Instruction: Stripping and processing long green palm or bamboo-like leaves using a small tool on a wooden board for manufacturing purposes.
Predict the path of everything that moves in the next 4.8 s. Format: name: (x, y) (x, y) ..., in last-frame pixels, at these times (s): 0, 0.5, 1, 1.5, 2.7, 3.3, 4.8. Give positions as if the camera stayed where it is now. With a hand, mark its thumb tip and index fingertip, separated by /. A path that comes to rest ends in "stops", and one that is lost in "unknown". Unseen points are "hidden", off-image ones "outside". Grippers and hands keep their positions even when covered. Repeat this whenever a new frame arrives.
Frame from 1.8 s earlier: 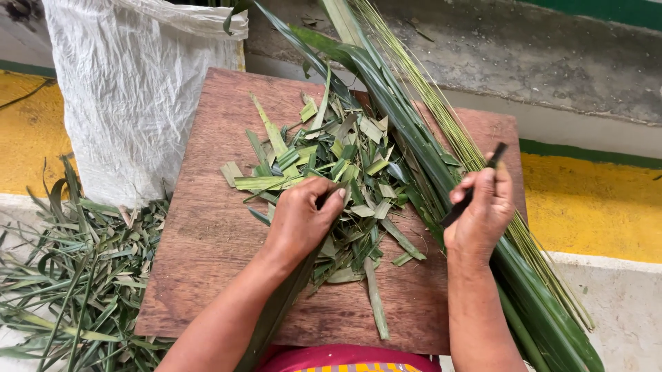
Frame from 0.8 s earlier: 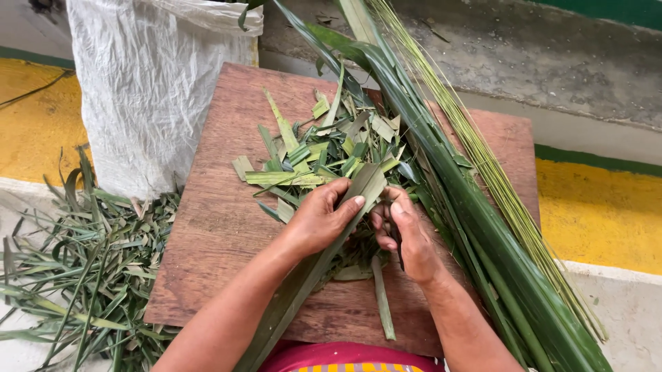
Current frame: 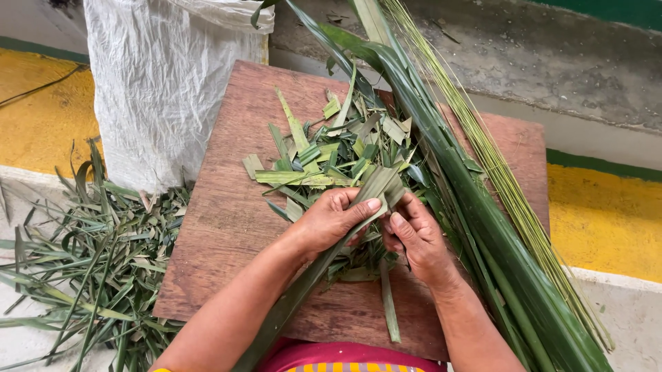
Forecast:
small black knife: (398, 229) (408, 220) (413, 224) (417, 228) (405, 216) (424, 202) (412, 212)
long green palm leaf: (319, 267) (320, 269) (317, 275) (325, 269) (328, 264) (323, 277) (307, 308)
left hand: (377, 203)/(379, 215) (381, 211)/(380, 225) (381, 209)/(386, 216) (379, 224)/(385, 223) (381, 212)/(376, 224) (379, 209)/(390, 193) (368, 225)/(392, 191)
right hand: (395, 217)/(383, 194) (395, 217)/(425, 180) (421, 200)/(435, 165) (413, 199)/(403, 176) (392, 215)/(410, 180) (414, 205)/(425, 168) (402, 206)/(419, 176)

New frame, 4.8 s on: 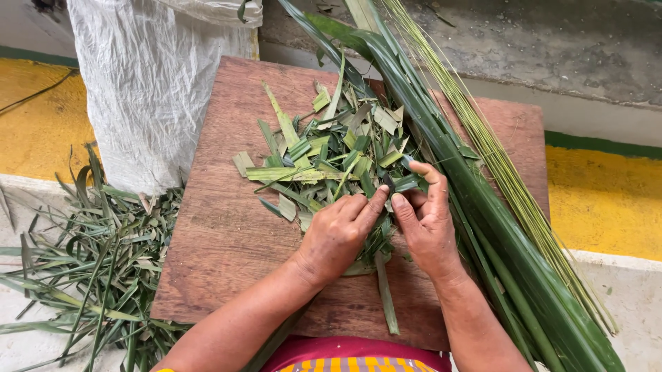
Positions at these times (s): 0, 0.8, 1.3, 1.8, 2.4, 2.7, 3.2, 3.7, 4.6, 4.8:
small black knife: (405, 205) (397, 207) (391, 209) (393, 207) (394, 214) (402, 207) (444, 178) (414, 218) (400, 225) (403, 211)
long green palm leaf: (302, 305) (298, 304) (317, 283) (313, 285) (303, 311) (301, 312) (298, 312) (316, 277) (316, 267) (319, 267)
left hand: (362, 220)/(383, 184) (362, 209)/(370, 187) (370, 207)/(366, 199) (374, 217)/(380, 216) (366, 220)/(365, 212) (366, 224)/(371, 200) (367, 222)/(370, 202) (377, 211)/(374, 222) (367, 201)/(370, 216) (370, 206)/(373, 222)
right hand: (396, 199)/(411, 167) (434, 180)/(476, 147) (381, 215)/(386, 175) (393, 208)/(393, 178) (385, 214)/(391, 182) (387, 208)/(397, 173) (429, 181)/(430, 156) (404, 191)/(391, 179) (391, 206)/(378, 186) (386, 207)/(393, 168)

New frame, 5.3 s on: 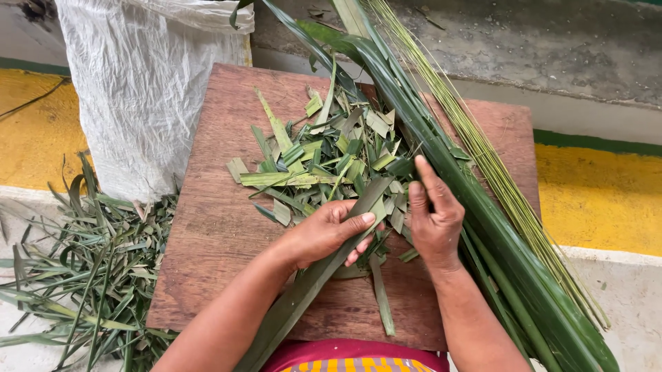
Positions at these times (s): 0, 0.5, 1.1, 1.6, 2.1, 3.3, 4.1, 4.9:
small black knife: (426, 198) (390, 218) (391, 211) (392, 216) (393, 220) (413, 210) (385, 209) (406, 218)
long green palm leaf: (312, 277) (309, 286) (300, 307) (297, 312) (312, 277) (318, 277) (302, 298) (299, 316)
left hand: (374, 216)/(380, 230) (363, 217)/(375, 190) (357, 223)/(366, 188) (355, 224)/(368, 190) (368, 208)/(376, 218) (373, 221)/(384, 235) (355, 209)/(347, 211) (364, 226)/(357, 220)
right hand: (408, 191)/(416, 166) (381, 217)/(399, 161) (378, 208)/(387, 170) (411, 190)/(421, 157) (384, 209)/(376, 186) (404, 202)/(397, 185) (380, 208)/(378, 179) (404, 195)/(397, 177)

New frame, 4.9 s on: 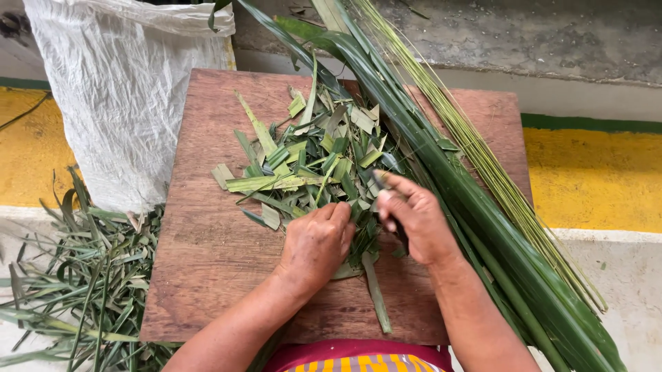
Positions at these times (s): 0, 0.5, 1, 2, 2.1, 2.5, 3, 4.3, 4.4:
small black knife: (392, 212) (371, 209) (375, 216) (430, 193) (404, 195) (384, 198) (393, 207) (405, 190) (393, 194)
long green palm leaf: (288, 318) (288, 319) (288, 319) (295, 299) (297, 289) (305, 285) (301, 278) (296, 270) (297, 271)
left hand: (350, 223)/(342, 218) (349, 221)/(344, 214) (352, 225)/(346, 216) (350, 214)/(345, 213) (349, 207)/(343, 212) (356, 215)/(342, 227) (356, 205)/(359, 213) (342, 195)/(352, 207) (343, 195)/(352, 207)
right hand: (388, 190)/(381, 171) (363, 203)/(355, 190) (366, 202)/(358, 194) (433, 163)/(434, 139) (405, 178)/(404, 149) (376, 198)/(370, 181) (382, 198)/(372, 188) (411, 185)/(401, 181) (399, 185)/(394, 177)

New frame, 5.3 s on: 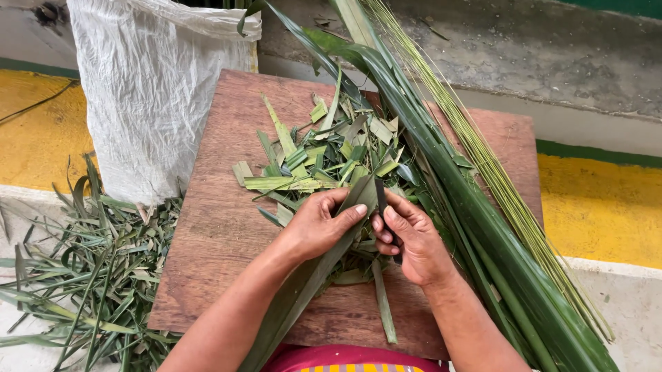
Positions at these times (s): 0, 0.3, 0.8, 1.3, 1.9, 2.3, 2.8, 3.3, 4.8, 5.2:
small black knife: (388, 220) (383, 226) (388, 218) (394, 215) (429, 207) (449, 200) (389, 228) (385, 228) (416, 201) (392, 221)
long green palm leaf: (309, 275) (312, 275) (311, 274) (309, 274) (323, 276) (316, 269) (316, 278) (317, 271) (320, 272) (319, 278)
left hand: (364, 208)/(370, 202) (364, 207)/(373, 201) (368, 215)/(374, 218) (370, 219)/(371, 228) (378, 230)/(382, 238) (367, 209)/(366, 221) (365, 205)/(353, 204) (370, 219)/(371, 210) (369, 209)/(372, 222) (363, 208)/(360, 198)
right hand: (389, 212)/(376, 194) (383, 218)/(367, 208) (379, 222)/(381, 186) (386, 221)/(397, 186) (406, 196)/(412, 205) (429, 187)/(427, 187) (391, 215)/(369, 200) (388, 217)/(380, 228) (410, 203)/(431, 160) (382, 218)/(397, 174)

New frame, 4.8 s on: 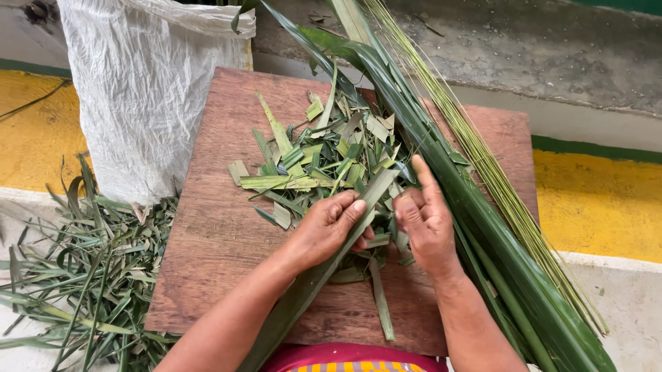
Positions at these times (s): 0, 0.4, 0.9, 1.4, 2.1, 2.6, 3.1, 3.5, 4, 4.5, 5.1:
small black knife: (412, 198) (388, 219) (385, 215) (396, 211) (401, 204) (391, 211) (380, 219) (384, 215) (388, 227) (392, 237) (423, 215)
long green palm leaf: (317, 271) (316, 277) (300, 298) (302, 303) (318, 286) (308, 278) (306, 293) (301, 311) (304, 296) (291, 323) (291, 336)
left hand: (366, 207)/(369, 220) (359, 206)/(355, 197) (355, 217)/(361, 199) (359, 222)/(364, 200) (370, 211)/(360, 212) (362, 210)/(374, 211) (357, 223)/(359, 209) (361, 229)/(360, 217) (366, 220)/(363, 227) (352, 228)/(356, 218) (364, 238)/(363, 236)
right hand: (406, 200)/(426, 158) (378, 216)/(393, 172) (378, 215)/(396, 169) (379, 208)/(407, 163) (394, 204)/(385, 184) (412, 200)/(421, 159) (374, 219)/(383, 175) (377, 214)/(390, 175) (432, 189)/(432, 162) (378, 219)/(372, 195) (418, 195)/(410, 181)

